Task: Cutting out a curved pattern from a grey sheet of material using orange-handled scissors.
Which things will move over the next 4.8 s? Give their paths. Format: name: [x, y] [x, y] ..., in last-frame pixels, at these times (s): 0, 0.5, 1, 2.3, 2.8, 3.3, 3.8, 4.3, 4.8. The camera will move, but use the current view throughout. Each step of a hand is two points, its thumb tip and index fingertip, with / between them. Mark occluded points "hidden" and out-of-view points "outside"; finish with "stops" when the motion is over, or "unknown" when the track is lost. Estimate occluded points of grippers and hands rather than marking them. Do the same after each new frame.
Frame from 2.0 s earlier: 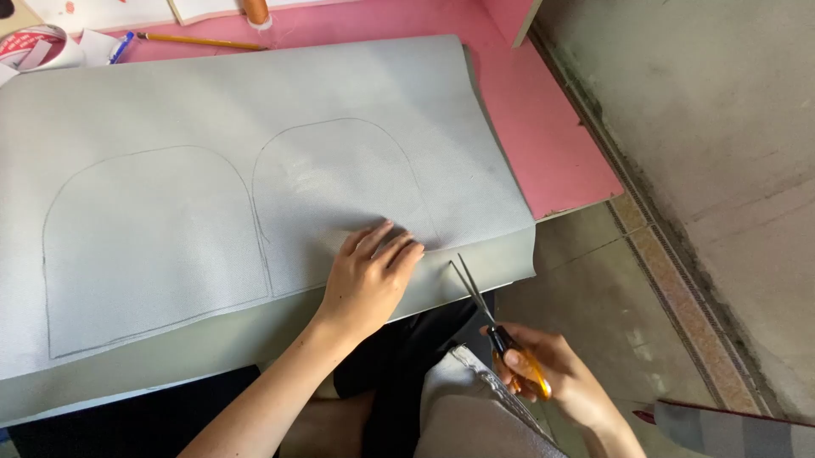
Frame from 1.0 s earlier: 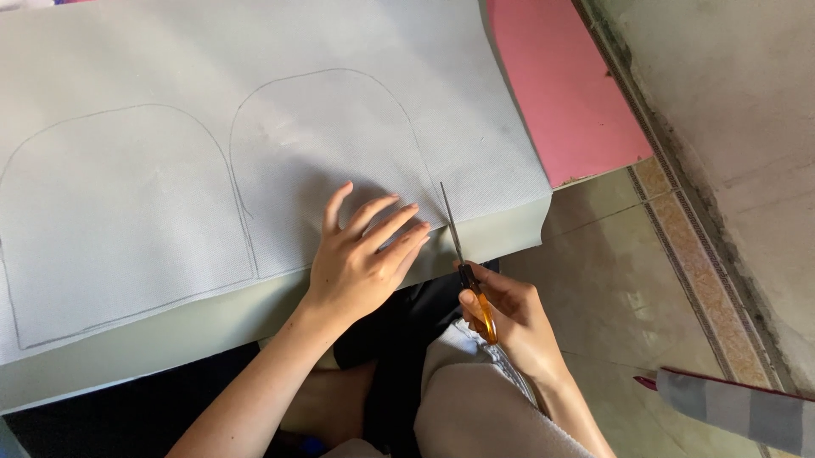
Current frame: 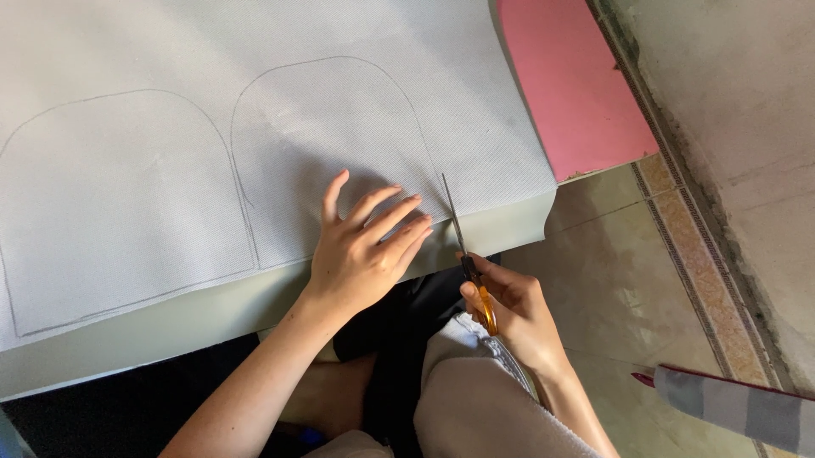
orange-handled scissors: [469, 263] [469, 265] [468, 265] [465, 256] [465, 249] [459, 231] stops
right hand: [463, 284]/[451, 260] [465, 288]/[454, 257] [463, 290]/[454, 258] [459, 280]/[455, 252] [463, 264]/[454, 247] [452, 247]/[448, 236] [446, 242]/[446, 230] stops

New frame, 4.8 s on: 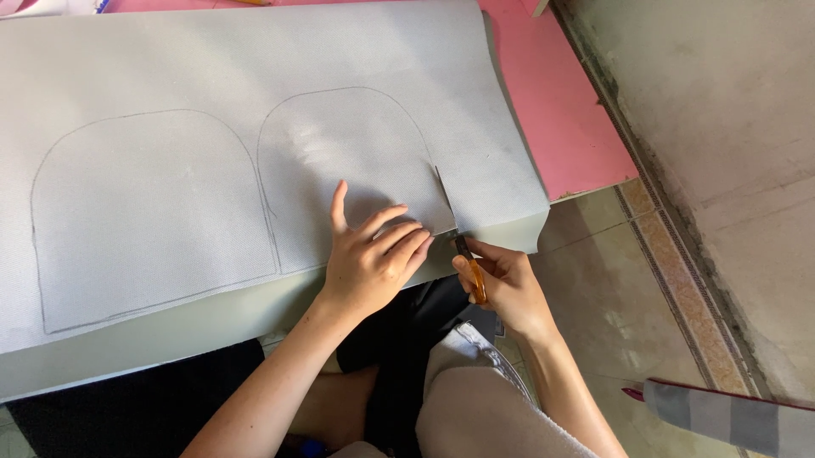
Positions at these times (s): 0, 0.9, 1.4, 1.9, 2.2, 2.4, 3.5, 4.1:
orange-handled scissors: [461, 242] [462, 214] [454, 203] [457, 203] [458, 203] [453, 201] [453, 207] [455, 210]
right hand: [452, 258]/[454, 242] [471, 227]/[461, 236] [453, 214]/[442, 221] [456, 217]/[447, 229] [454, 217]/[443, 223] [450, 215]/[440, 215] [448, 222]/[440, 226] [447, 223]/[445, 239]

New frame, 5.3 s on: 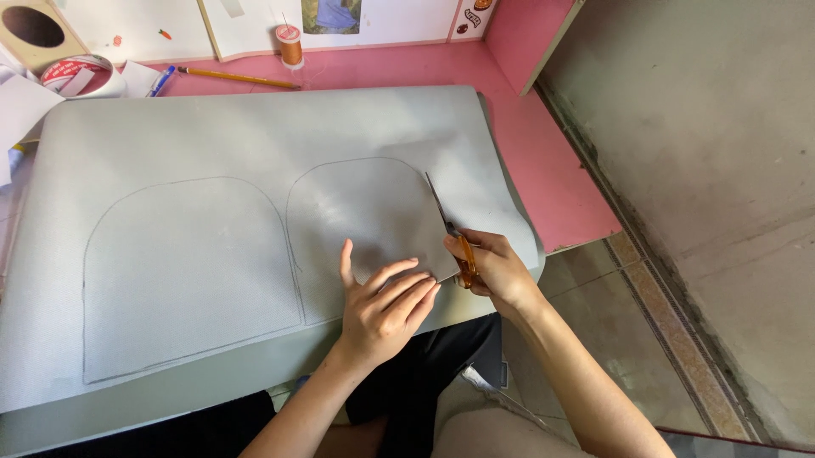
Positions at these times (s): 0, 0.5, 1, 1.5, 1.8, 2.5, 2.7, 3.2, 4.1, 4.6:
orange-handled scissors: [453, 232] [453, 234] [444, 210] [441, 206] [441, 211] [473, 167] [466, 162] [469, 141] [471, 146] [457, 143]
right hand: [446, 239]/[442, 251] [446, 243]/[442, 251] [434, 211]/[433, 224] [429, 207]/[433, 219] [430, 213]/[426, 218] [476, 160]/[465, 189] [470, 157]/[457, 186] [477, 140]/[481, 158] [484, 151]/[466, 158] [466, 147]/[451, 161]

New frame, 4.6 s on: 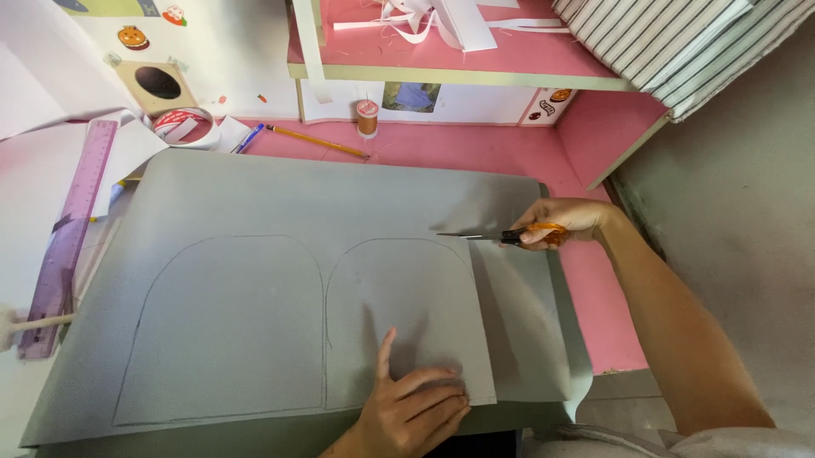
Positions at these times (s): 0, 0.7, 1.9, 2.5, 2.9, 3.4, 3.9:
orange-handled scissors: [509, 237] [509, 237] [493, 237] [495, 241] [483, 238] [470, 234] [454, 233]
right hand: [519, 244]/[501, 251] [517, 242]/[499, 252] [500, 244]/[486, 254] [506, 250]/[489, 252] [494, 248]/[476, 251] [472, 245]/[478, 255] [458, 244]/[479, 247]

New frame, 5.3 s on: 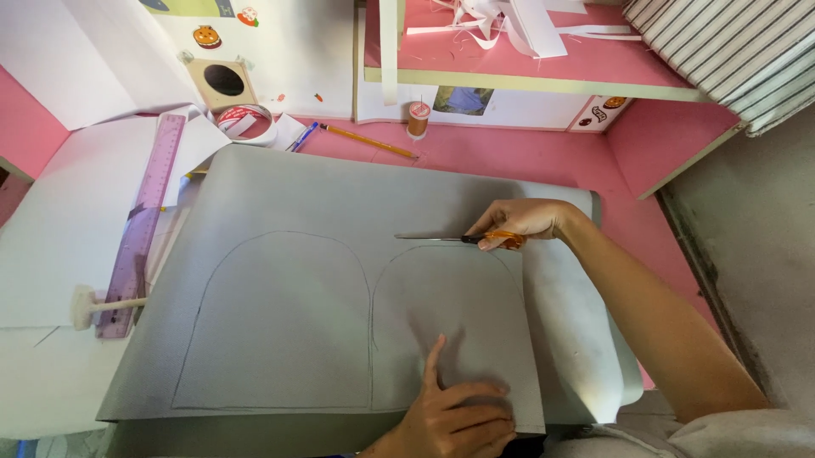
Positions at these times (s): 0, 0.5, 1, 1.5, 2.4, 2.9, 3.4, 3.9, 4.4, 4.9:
orange-handled scissors: [469, 239] [441, 234] [415, 232] [402, 232] [365, 230] [352, 232] [333, 227] [317, 226] [303, 228] [292, 227]
left hand: [519, 426]/[510, 425] [511, 423]/[506, 422] [505, 424]/[505, 423] [499, 422]/[506, 426] [503, 426]/[498, 430] [496, 430]/[499, 431] [491, 428]/[495, 431] [490, 432]/[493, 438] [491, 434]/[494, 432] [482, 434]/[478, 435]
right hand: [479, 251]/[465, 249] [451, 244]/[439, 244] [423, 243]/[412, 244] [408, 241]/[401, 240] [372, 240]/[366, 234] [356, 244]/[351, 238] [335, 238]/[336, 233] [322, 239]/[323, 232] [309, 240]/[308, 237] [298, 242]/[298, 232]

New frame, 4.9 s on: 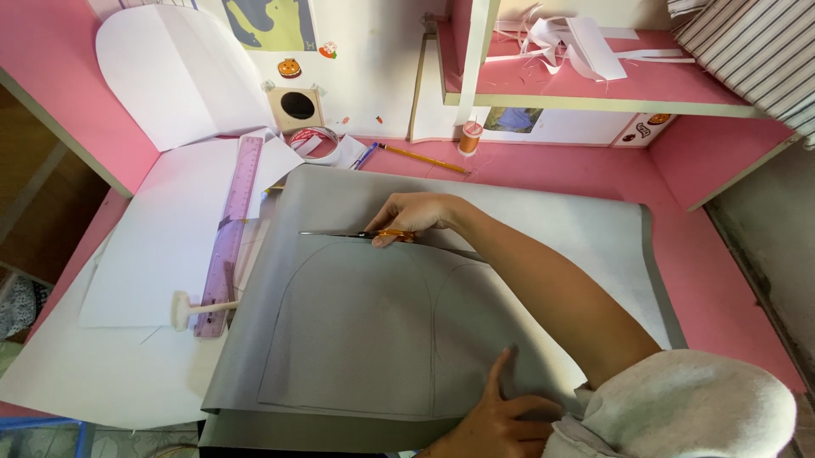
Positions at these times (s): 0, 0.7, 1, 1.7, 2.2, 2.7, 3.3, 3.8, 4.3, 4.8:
orange-handled scissors: [363, 234] [677, 309] [682, 304] [675, 282] [715, 250] outside outside [322, 454] [317, 436] [317, 417]
grey sheet with traced arches: [434, 302] [434, 302] [439, 306] [442, 302] [490, 285] [492, 299] [490, 298] [484, 300] [483, 303] [482, 306]
left hand: [554, 430]/[549, 432] [341, 366]/[336, 331] [300, 416]/[307, 380] [327, 386]/[314, 375] [379, 397]/[378, 380] [310, 420]/[315, 395] [294, 407]/[294, 414] [295, 410]/[294, 412] [291, 406]/[291, 409] [297, 405]/[286, 416]
right hand: [372, 247]/[366, 240] [647, 326]/[687, 317] [663, 327]/[686, 305] [647, 304]/[668, 279] [718, 267]/[720, 246] outside outside [288, 445]/outside [287, 427]/outside [283, 412]/[300, 437]

